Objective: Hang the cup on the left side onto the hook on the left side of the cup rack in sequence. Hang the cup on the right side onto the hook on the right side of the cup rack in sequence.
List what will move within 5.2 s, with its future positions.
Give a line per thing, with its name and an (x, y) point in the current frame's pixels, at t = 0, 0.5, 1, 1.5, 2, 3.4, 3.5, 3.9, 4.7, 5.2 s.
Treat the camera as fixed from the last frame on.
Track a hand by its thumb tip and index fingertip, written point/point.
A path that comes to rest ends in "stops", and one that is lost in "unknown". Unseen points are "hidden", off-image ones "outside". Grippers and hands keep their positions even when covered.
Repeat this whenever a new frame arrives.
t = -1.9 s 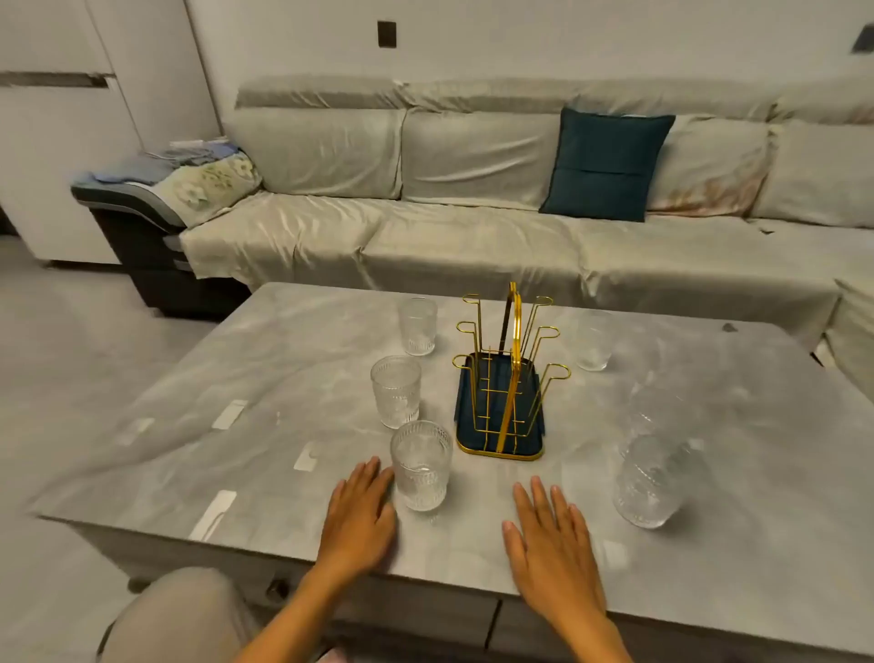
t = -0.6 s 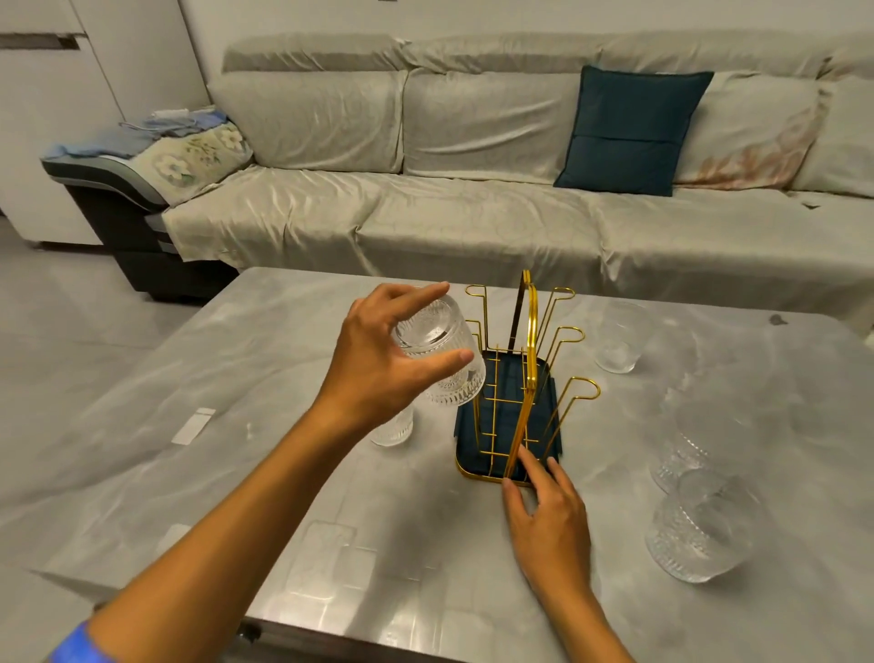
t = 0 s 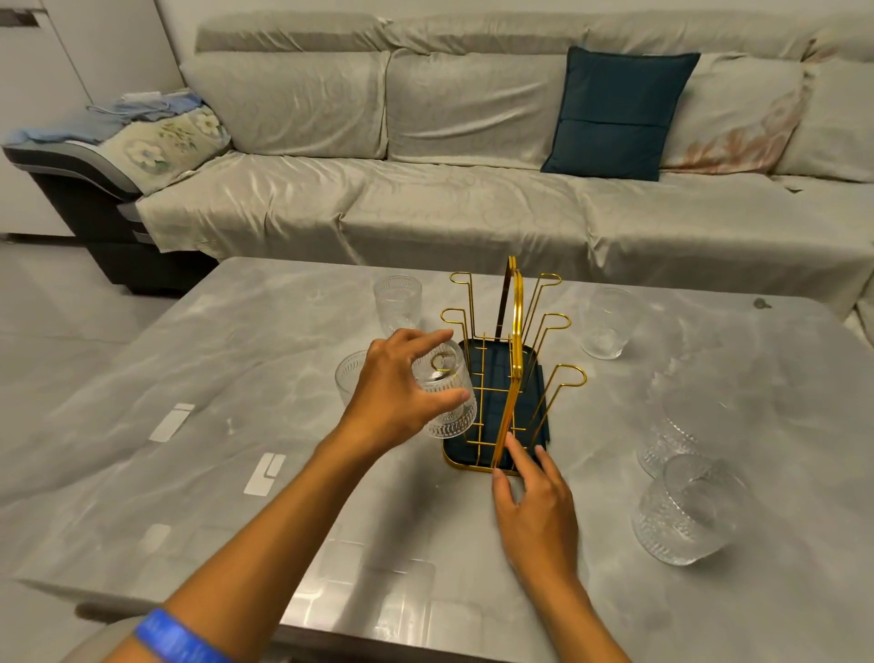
clear ribbed glass cup: (358, 380) (358, 380) (371, 386) (343, 281) (442, 295) (445, 332) stops
clear ribbed glass cup: (399, 305) (399, 305) (399, 305) (399, 305) (399, 305) (398, 306) (397, 296) (428, 233) (463, 296) (453, 293)
left hand: (466, 385)/(442, 324) (355, 394)/(324, 352) (407, 420)/(360, 379) (360, 314)/(331, 271) (459, 307)/(440, 248) (417, 323)/(388, 303) (414, 314)/(387, 292) (442, 242)/(410, 199) (469, 300)/(464, 262) (444, 507)/(433, 478)
right hand: (497, 468)/(512, 432) (488, 516)/(526, 451) (487, 524)/(527, 458) (483, 521)/(523, 455) (483, 520)/(526, 455) (476, 510)/(515, 438) (476, 509)/(516, 436) (483, 494)/(518, 461) (483, 504)/(516, 475) (606, 535)/(650, 501)

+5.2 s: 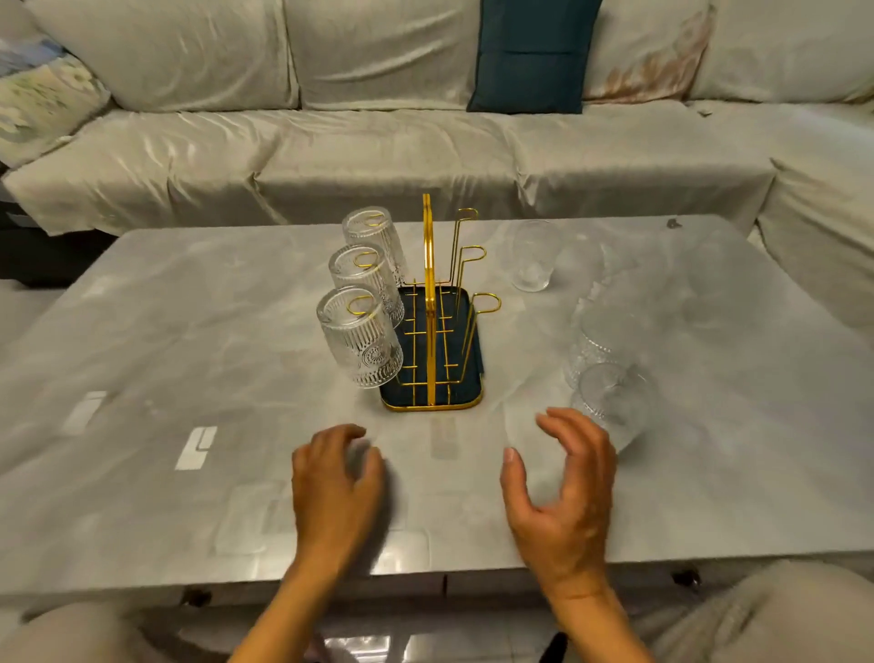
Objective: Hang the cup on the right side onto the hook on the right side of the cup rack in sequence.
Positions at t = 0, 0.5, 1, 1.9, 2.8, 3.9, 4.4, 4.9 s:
clear ribbed glass cup: (612, 405) (609, 408) (593, 299) (489, 333) stops
clear ribbed glass cup: (599, 349) (599, 349) (599, 349) hidden (596, 338) (484, 261) (477, 277) (480, 274)
left hand: (382, 447)/(370, 424) (439, 454)/(403, 396) stops
right hand: (525, 444)/(560, 407) (571, 440)/(639, 406) (588, 272)/(629, 236) (468, 331)/(490, 292) (568, 360)/(620, 307) (461, 258)/(469, 219) (462, 252)/(479, 243) (504, 275)/(562, 239)

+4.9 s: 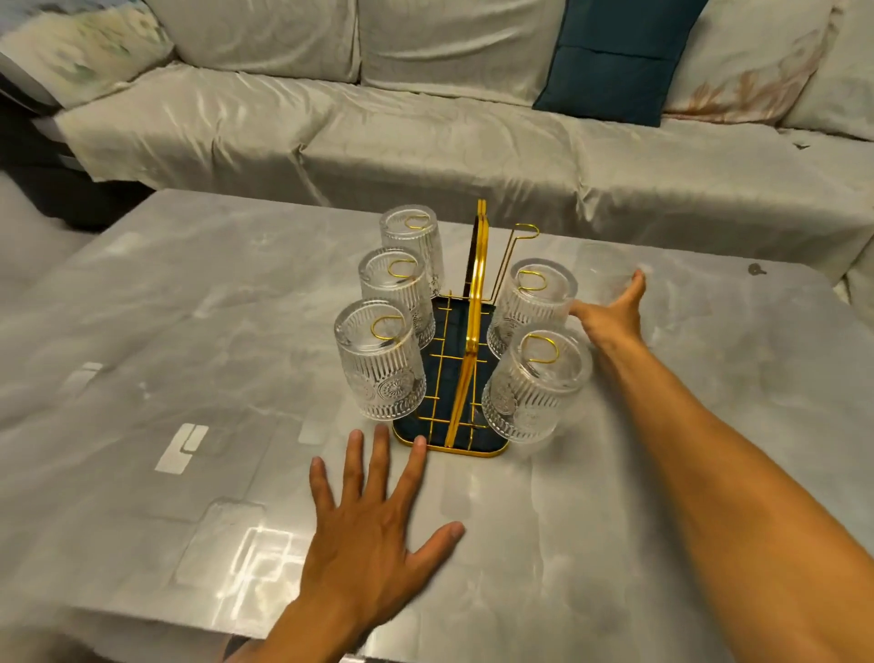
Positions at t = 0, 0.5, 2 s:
clear ribbed glass cup: (604, 279) (655, 239) (523, 244)
right hand: (554, 302)/(628, 271) (658, 228)/(703, 213) (508, 263)/(528, 212)

